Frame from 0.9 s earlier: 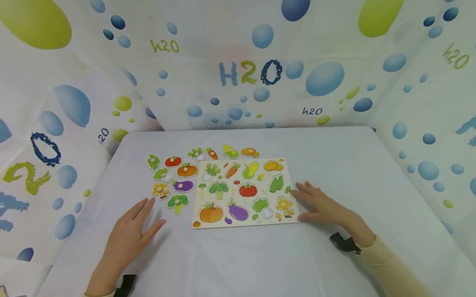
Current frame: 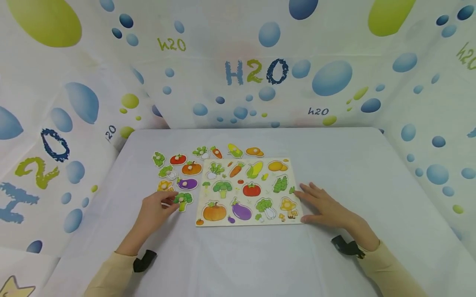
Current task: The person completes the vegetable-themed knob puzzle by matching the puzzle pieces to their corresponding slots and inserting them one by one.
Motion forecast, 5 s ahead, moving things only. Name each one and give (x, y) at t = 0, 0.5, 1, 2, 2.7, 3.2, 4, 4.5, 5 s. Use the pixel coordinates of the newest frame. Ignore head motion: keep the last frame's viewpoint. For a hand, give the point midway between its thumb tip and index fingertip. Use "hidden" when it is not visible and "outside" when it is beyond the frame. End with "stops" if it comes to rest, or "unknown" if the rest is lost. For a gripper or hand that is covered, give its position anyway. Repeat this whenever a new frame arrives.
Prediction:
green broccoli puzzle piece: (183, 200) (184, 200) (184, 201) (221, 184) stops
left hand: (172, 200) (176, 199) (177, 199) (214, 182) (219, 185) (219, 186) (160, 178) (161, 186) (160, 185)

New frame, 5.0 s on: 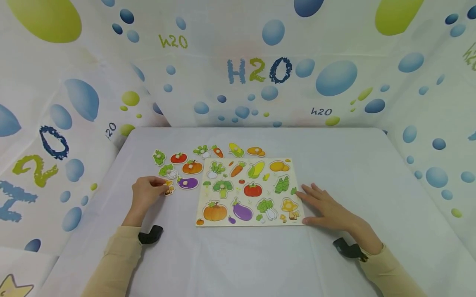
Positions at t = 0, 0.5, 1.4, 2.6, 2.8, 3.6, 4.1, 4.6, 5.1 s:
yellow mushroom puzzle piece: (167, 187) (165, 186) (247, 189) (293, 210) (293, 209) stops
left hand: (160, 184) (159, 182) (241, 186) (288, 205) (287, 206) (288, 201) (247, 175) (187, 168) (178, 178)

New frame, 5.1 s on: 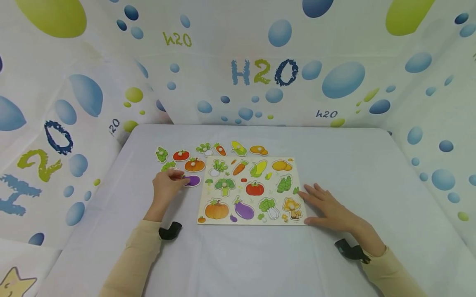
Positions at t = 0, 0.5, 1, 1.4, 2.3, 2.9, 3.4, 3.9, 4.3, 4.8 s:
purple eggplant puzzle piece: (191, 181) (191, 180) (192, 177) (217, 189) (245, 212) (245, 212) (245, 212) (244, 208) stops
left hand: (180, 176) (183, 179) (184, 177) (209, 187) (237, 209) (238, 209) (238, 209) (203, 173) (165, 159) (167, 167)

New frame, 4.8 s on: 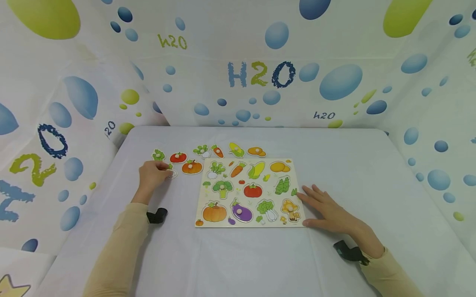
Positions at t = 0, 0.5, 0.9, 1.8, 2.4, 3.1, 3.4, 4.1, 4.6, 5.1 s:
green and white cabbage puzzle piece: (168, 171) (170, 171) (178, 168) (260, 200) (271, 214) (271, 213) (270, 213) (267, 211) stops
left hand: (164, 170) (163, 170) (171, 167) (253, 200) (266, 211) (264, 210) (264, 211) (247, 187) (173, 145) (149, 149)

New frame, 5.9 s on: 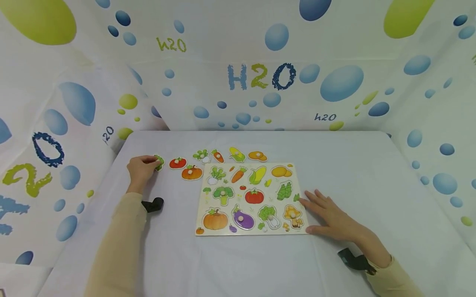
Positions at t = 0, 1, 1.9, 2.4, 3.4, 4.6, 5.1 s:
green pea pod puzzle piece: (158, 163) (183, 150) (275, 167) (288, 182) (287, 189) stops
left hand: (152, 160) (178, 149) (266, 168) (280, 183) (281, 190) (213, 152) (183, 163)

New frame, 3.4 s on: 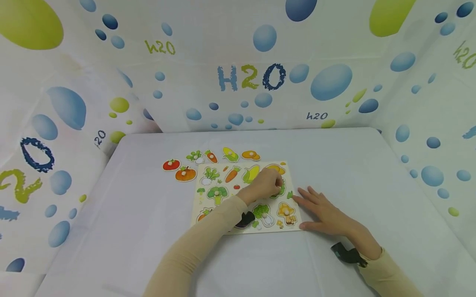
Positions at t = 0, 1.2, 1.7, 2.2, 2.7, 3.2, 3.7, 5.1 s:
orange pumpkin puzzle piece: (185, 174) (185, 174) (185, 174) (186, 174) (186, 174) (192, 179) (207, 212) (210, 221)
left hand: (274, 188) (205, 153) (176, 165) (179, 172) (179, 172) (185, 178) (200, 210) (206, 221)

